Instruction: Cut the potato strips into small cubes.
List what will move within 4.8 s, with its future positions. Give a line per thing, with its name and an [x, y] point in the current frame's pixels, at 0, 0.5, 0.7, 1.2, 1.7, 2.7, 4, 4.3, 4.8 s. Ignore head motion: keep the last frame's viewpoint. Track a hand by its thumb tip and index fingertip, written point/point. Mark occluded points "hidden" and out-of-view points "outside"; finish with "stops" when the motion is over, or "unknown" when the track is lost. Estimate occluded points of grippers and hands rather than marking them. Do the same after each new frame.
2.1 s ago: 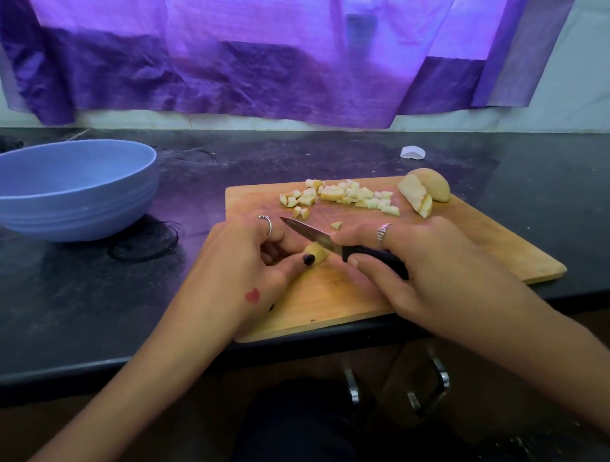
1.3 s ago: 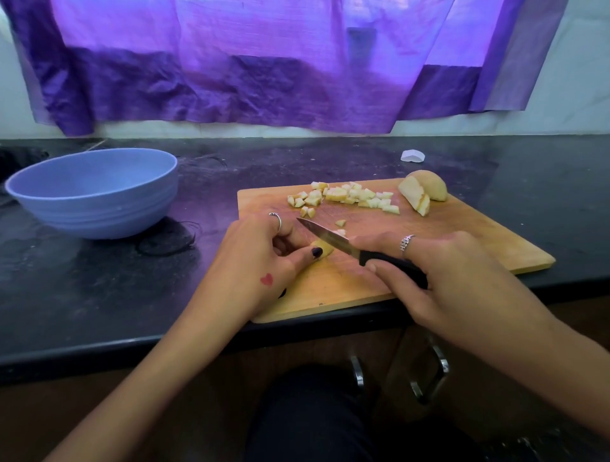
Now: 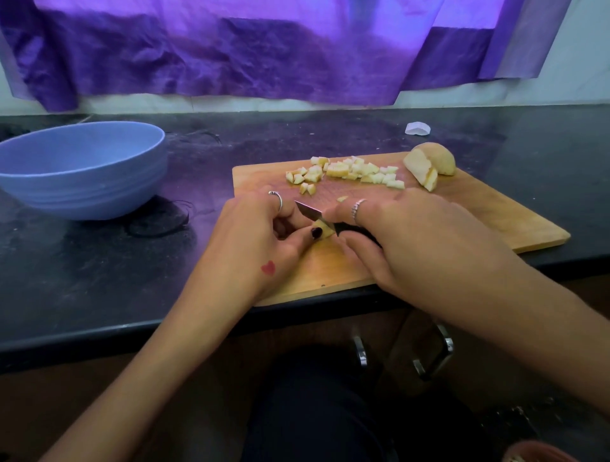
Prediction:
black-handled paring knife: [335, 225] [395, 236] [367, 238] [339, 234] [368, 255] [338, 244] [391, 173] [404, 181] [495, 129]
short bunch of skin-on potato strips: [323, 229] [324, 227] [321, 228] [320, 231] [319, 231] [315, 234] [342, 180] stops
left hand: [318, 229]/[314, 235] [321, 227]/[303, 235] [318, 228]/[311, 238] [314, 231]/[313, 238] [313, 230]/[304, 242] [305, 232]/[306, 243] [285, 163]/[287, 163] [297, 168]/[296, 166] [401, 155]/[433, 137]
right hand: [330, 221]/[316, 204] [411, 251]/[379, 230] [372, 243]/[346, 224] [334, 231]/[319, 213] [368, 260]/[340, 206] [333, 242]/[316, 214] [403, 179]/[395, 167] [418, 187]/[410, 173] [505, 133]/[496, 135]

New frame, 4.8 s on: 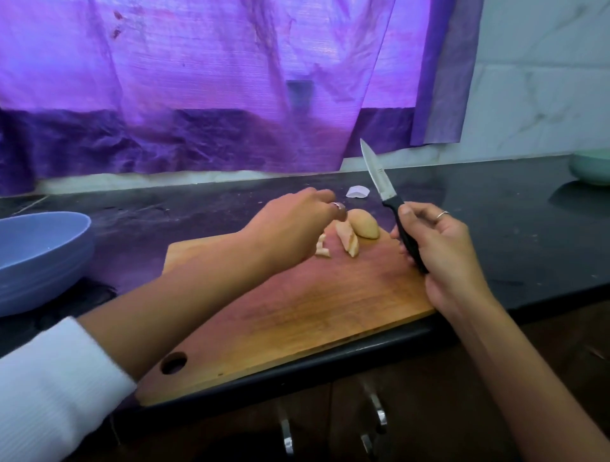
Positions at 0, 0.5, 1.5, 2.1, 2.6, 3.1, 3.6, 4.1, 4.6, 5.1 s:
black-handled paring knife: [393, 202] [388, 206] [386, 206] [383, 198] [266, 292] [255, 286] [251, 283] [320, 335] [282, 312] [279, 297]
flat potato slice: [345, 237] [349, 242] hidden [247, 304] [246, 302] [250, 301] [254, 301] [245, 299] [248, 299] [243, 301]
long thin potato strip: hidden hidden hidden hidden hidden hidden hidden hidden [252, 287] [257, 270]
left hand: [321, 226]/[347, 209] [348, 227]/[353, 231] [295, 221]/[317, 217] [247, 307]/[246, 278] [245, 305]/[239, 283] [249, 305]/[238, 288] [249, 298]/[235, 287] [248, 299]/[230, 295] [248, 302]/[230, 300] [246, 301]/[233, 280]
right hand: [401, 205]/[395, 207] [397, 206]/[392, 210] [397, 207]/[391, 211] [390, 201]/[389, 201] [264, 296]/[267, 288] [250, 285]/[233, 279] [248, 278]/[233, 272] [311, 340]/[291, 322] [278, 311]/[257, 289] [279, 296]/[266, 281]

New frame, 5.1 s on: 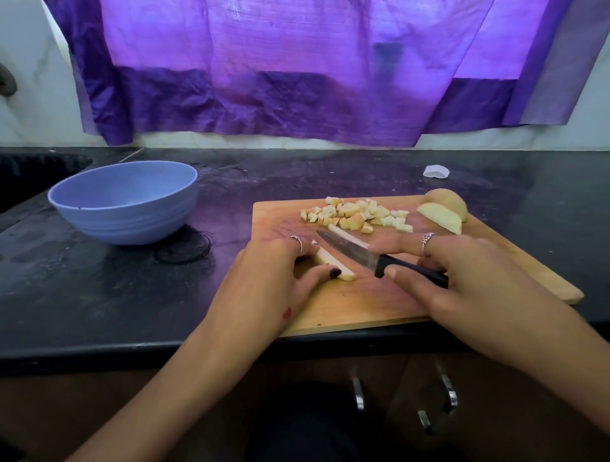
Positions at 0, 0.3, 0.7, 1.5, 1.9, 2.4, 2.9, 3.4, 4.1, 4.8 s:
black-handled paring knife: [378, 264] [368, 270] [347, 256] [374, 275] [425, 323] [451, 292] [382, 271] [378, 272] [357, 265] [352, 269]
left hand: [337, 264]/[321, 243] [336, 264]/[318, 257] [340, 265]/[317, 267] [346, 257]/[315, 254] [308, 247]/[320, 243] [323, 260]/[330, 250] [333, 269]/[317, 263] [334, 269]/[323, 268] [335, 265]/[322, 266] [326, 271]/[316, 278]
right hand: [381, 262]/[364, 247] [366, 269]/[371, 279] [340, 251]/[325, 241] [365, 275]/[348, 260] [417, 332]/[390, 304] [451, 311]/[447, 303] [384, 269]/[404, 319] [375, 271]/[347, 252] [353, 262]/[328, 244] [346, 264]/[321, 236]

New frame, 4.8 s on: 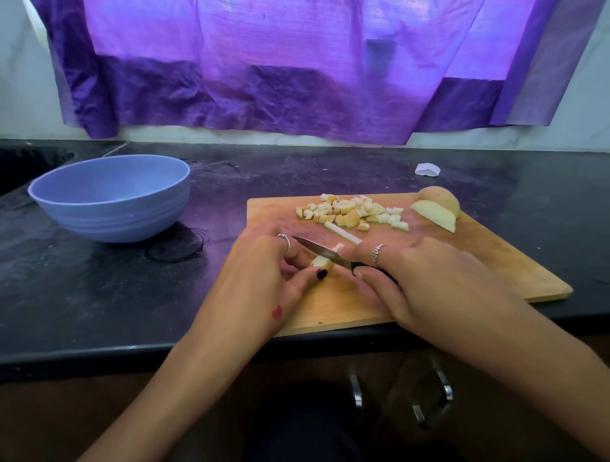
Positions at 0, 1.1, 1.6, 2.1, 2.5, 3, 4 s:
black-handled paring knife: [353, 266] [346, 273] [360, 284] [359, 291] [357, 288] [338, 282] [331, 283]
flat potato slice: [321, 262] [320, 265] [316, 267] [316, 267] [315, 268] [314, 269] [309, 268]
left hand: [324, 268]/[314, 276] [316, 269]/[312, 274] [314, 267]/[309, 281] [314, 268]/[309, 282] [310, 269]/[311, 274] [308, 270]/[306, 275] [297, 267]/[300, 271]
right hand: [347, 261]/[321, 233] [344, 272]/[313, 245] [367, 289]/[330, 251] [364, 291]/[326, 254] [364, 292]/[329, 261] [335, 279]/[307, 251] [328, 273]/[308, 241]

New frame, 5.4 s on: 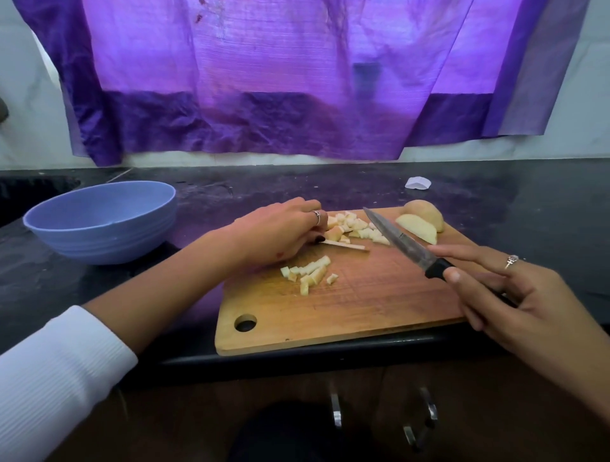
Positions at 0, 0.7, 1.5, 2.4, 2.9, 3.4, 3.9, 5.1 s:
black-handled paring knife: [434, 266] [433, 267] [434, 267] [369, 311] [378, 247] [392, 257] [353, 261] [347, 262]
flat potato slice: [308, 271] [308, 271] [308, 271] [308, 271] [332, 242] hidden hidden hidden
long thin potato strip: [339, 244] [343, 245] [343, 247] [294, 226] [261, 230] [277, 266] [280, 268] [273, 271]
left hand: [322, 232]/[324, 230] [321, 241]/[345, 233] [325, 246]/[327, 239] [269, 224]/[282, 227] [233, 228]/[250, 225] [265, 271]/[277, 264] [277, 277]/[278, 272] [266, 278]/[265, 287]
right hand: [452, 276]/[420, 248] [447, 278]/[415, 251] [447, 270]/[419, 249] [386, 321]/[367, 307] [385, 251]/[369, 241] [397, 264]/[387, 252] [364, 269]/[345, 254] [354, 270]/[331, 249]

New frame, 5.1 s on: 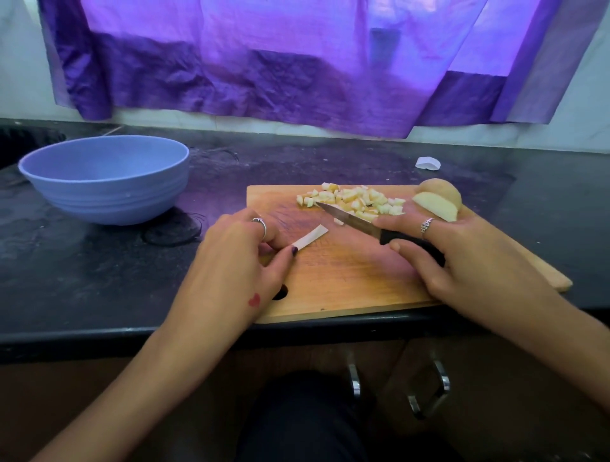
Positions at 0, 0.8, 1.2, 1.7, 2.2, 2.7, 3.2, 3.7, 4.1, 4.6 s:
black-handled paring knife: [382, 234] [368, 239] [336, 242] [338, 245] [350, 248] [345, 259] [327, 250] [353, 245] [323, 253] [358, 258]
long thin potato strip: [307, 239] [304, 241] [302, 242] [300, 243] [301, 244] [300, 245] [297, 246] stops
right hand: [392, 242]/[363, 221] [376, 242]/[348, 217] [339, 242]/[317, 219] [341, 244]/[318, 225] [356, 254]/[329, 227] [347, 263]/[324, 239] [327, 247]/[311, 226] [353, 249]/[330, 218] [323, 250]/[307, 231] [355, 262]/[335, 256]

